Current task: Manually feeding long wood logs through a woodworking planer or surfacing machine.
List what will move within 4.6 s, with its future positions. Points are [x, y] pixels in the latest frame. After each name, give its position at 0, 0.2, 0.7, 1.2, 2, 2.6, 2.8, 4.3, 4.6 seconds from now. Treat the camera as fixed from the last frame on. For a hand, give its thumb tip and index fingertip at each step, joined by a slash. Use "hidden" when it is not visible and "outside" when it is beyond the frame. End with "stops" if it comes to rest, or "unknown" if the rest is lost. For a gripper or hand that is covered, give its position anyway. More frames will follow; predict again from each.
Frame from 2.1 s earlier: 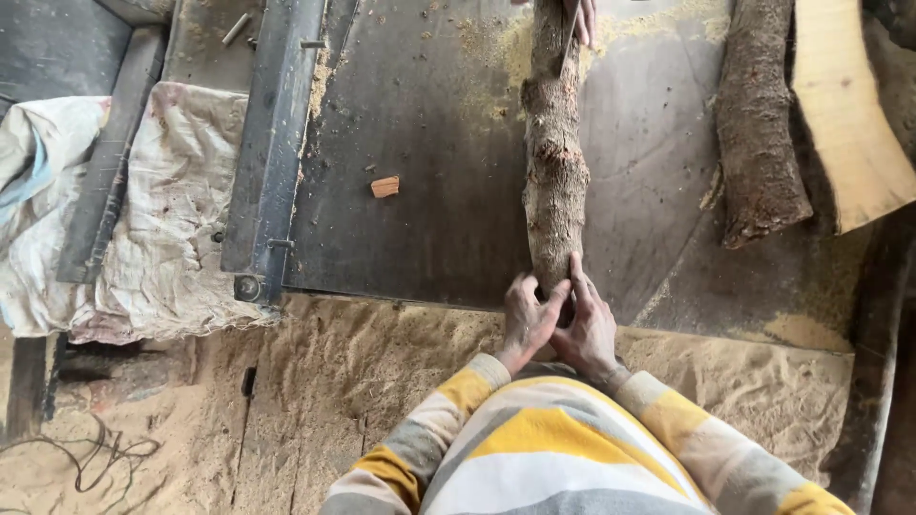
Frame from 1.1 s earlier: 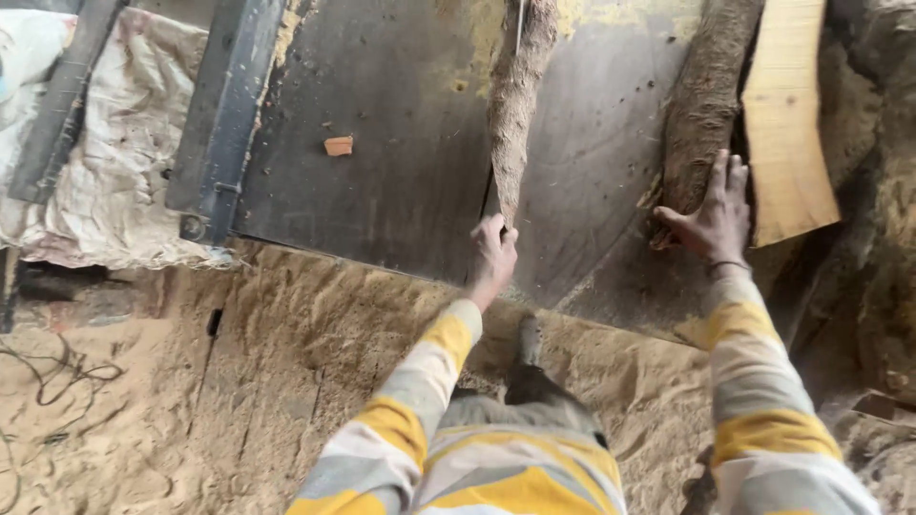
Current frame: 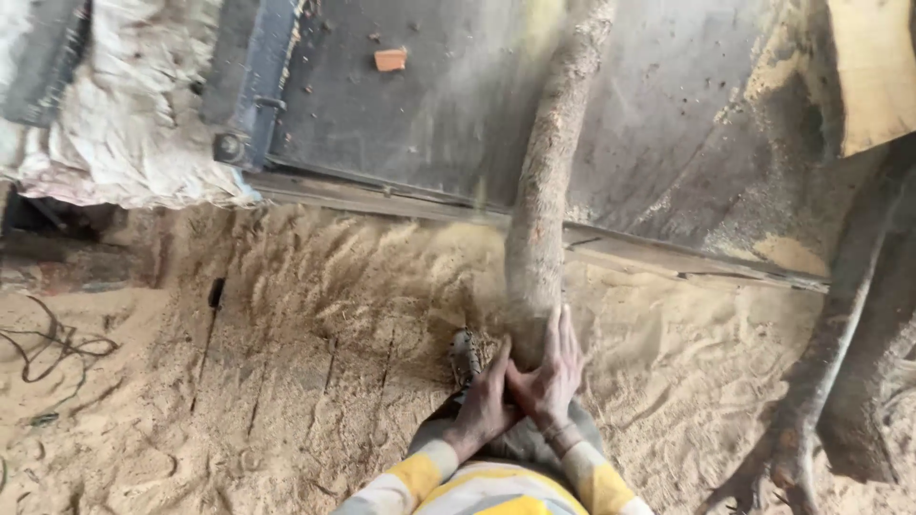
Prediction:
curved brown bark log: [548, 164] [552, 145] [577, 49] outside hidden hidden hidden hidden hidden
mottled knotty log with slanted end: hidden hidden outside outside [644, 51] [540, 104] [553, 84] [560, 3] outside
left hand: [530, 404]/[503, 337] [538, 369]/[516, 308] [552, 275]/[535, 220] [562, 172]/[541, 147] [573, 243]/[546, 193] [512, 284]/[497, 243] [508, 250]/[514, 212] [559, 132]/[553, 82] [561, 154]/[534, 107]
right hand: [506, 352]/[562, 306] [515, 324]/[568, 279] [535, 222]/[590, 177] [583, 104]/[606, 77] [589, 176]/[649, 135] [506, 259]/[554, 216] [520, 233]/[565, 183] [564, 91]/[579, 63] [635, 18]/[631, 11]

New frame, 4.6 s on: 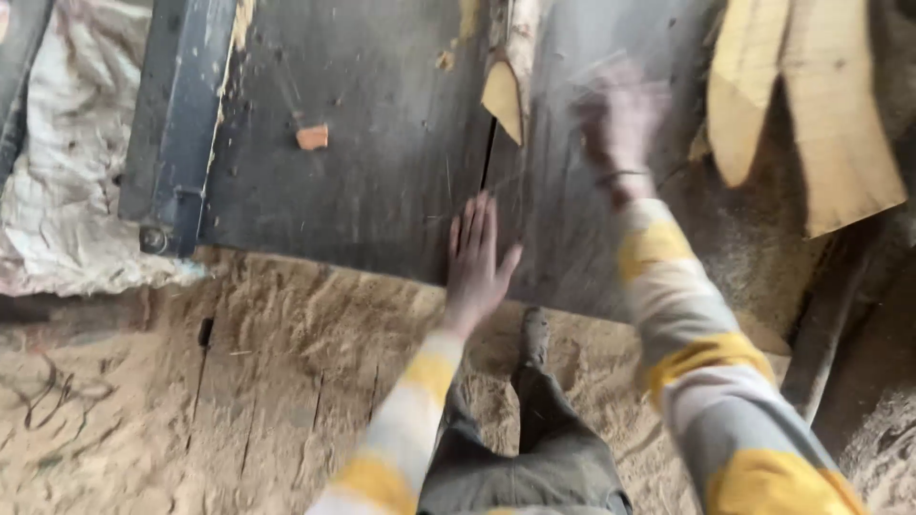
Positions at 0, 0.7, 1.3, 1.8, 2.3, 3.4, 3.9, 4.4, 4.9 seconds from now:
narrow split log with pale face: [744, 79] [540, 260] [452, 285] [470, 213] [501, 122] [479, 143] hidden hidden hidden
wide curved split log with pale face: [836, 107] [836, 107] [836, 107] [836, 107] [852, 114] [585, 325] [442, 359] [462, 276] [469, 192]
left hand: [519, 246]/[489, 199] [503, 461]/[465, 374] [445, 429]/[436, 397] [465, 329]/[455, 302] [490, 223]/[473, 213] [535, 461]/[513, 363] [427, 512]/[405, 437] [443, 433]/[418, 366] [451, 317]/[432, 268]
right hand: [606, 84]/[602, 73] [530, 369]/[500, 352] [463, 385]/[444, 379] [575, 285]/[572, 302] [869, 197]/outside [540, 386]/[612, 343] [414, 454]/[482, 411] [439, 350]/[502, 318] [452, 249]/[516, 212]

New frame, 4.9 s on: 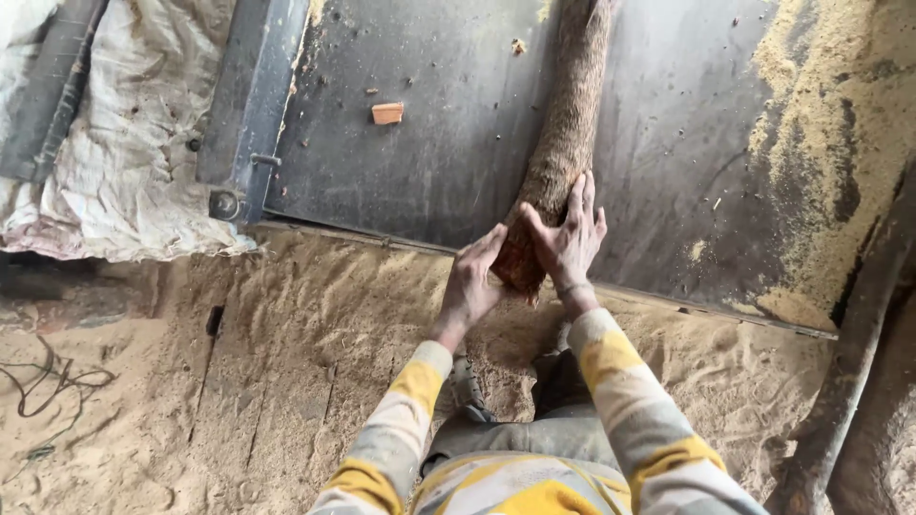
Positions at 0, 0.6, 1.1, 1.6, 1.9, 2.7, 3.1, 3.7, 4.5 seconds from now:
wide curved split log with pale face: [567, 136] [582, 74] [591, 83] [689, 44] [689, 44] hidden hidden hidden hidden
gnarled weathered log with holes: outside outside outside outside outside [746, 246] [554, 310] [452, 262] [450, 197]
left hand: [513, 277]/[502, 222] [540, 232]/[497, 181] [558, 223]/[540, 170] [577, 221]/[563, 167] [624, 355]/[630, 302] [646, 363]/[615, 322] [460, 446]/[470, 402] [357, 400]/[371, 343] [337, 331]/[362, 281]
right hand: [524, 204]/[589, 171] [521, 181]/[591, 136] [542, 174]/[578, 139] outside outside [632, 380]/[717, 348] [444, 472]/[531, 432] [333, 418]/[429, 381] [315, 334]/[416, 316]

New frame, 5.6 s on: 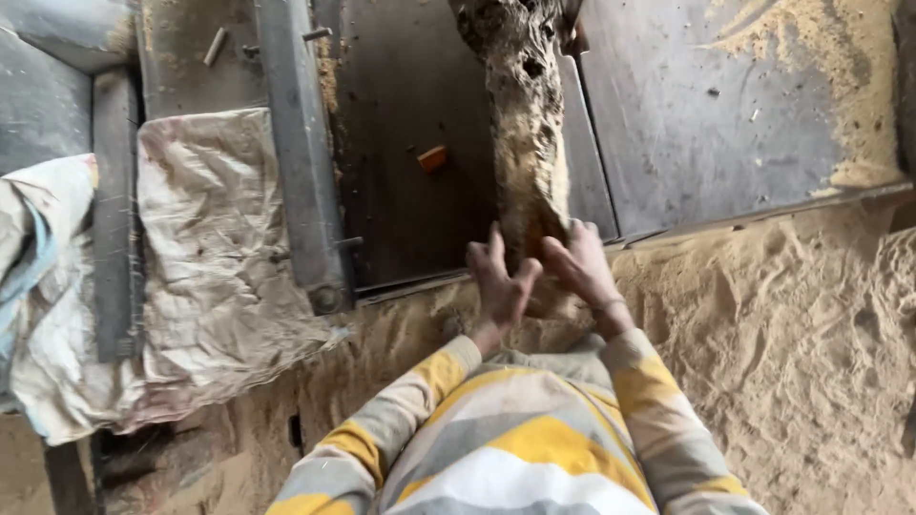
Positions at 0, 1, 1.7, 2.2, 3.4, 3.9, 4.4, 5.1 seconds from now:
gnarled weathered log with holes: [527, 114] [602, 76] [596, 48] [592, 26] hidden hidden hidden hidden
thin forked branch: [909, 131] [909, 131] [909, 131] [909, 131] hidden [829, 152] [801, 125] [561, 237]
thick bent bark log: outside outside outside outside hidden outside outside [886, 170]
left hand: [537, 262]/[488, 230] [725, 198]/[619, 178] [714, 156]/[608, 130] [706, 139]/[605, 112] [760, 116]/[723, 99] [889, 246]/[862, 276] [786, 245]/[787, 258] [576, 428]/[567, 431]
right hand: [549, 240]/[566, 228] [653, 180]/[680, 104] [650, 135]/[663, 71] [647, 114]/[662, 52] outside outside [903, 256]/outside [613, 420]/[595, 400]

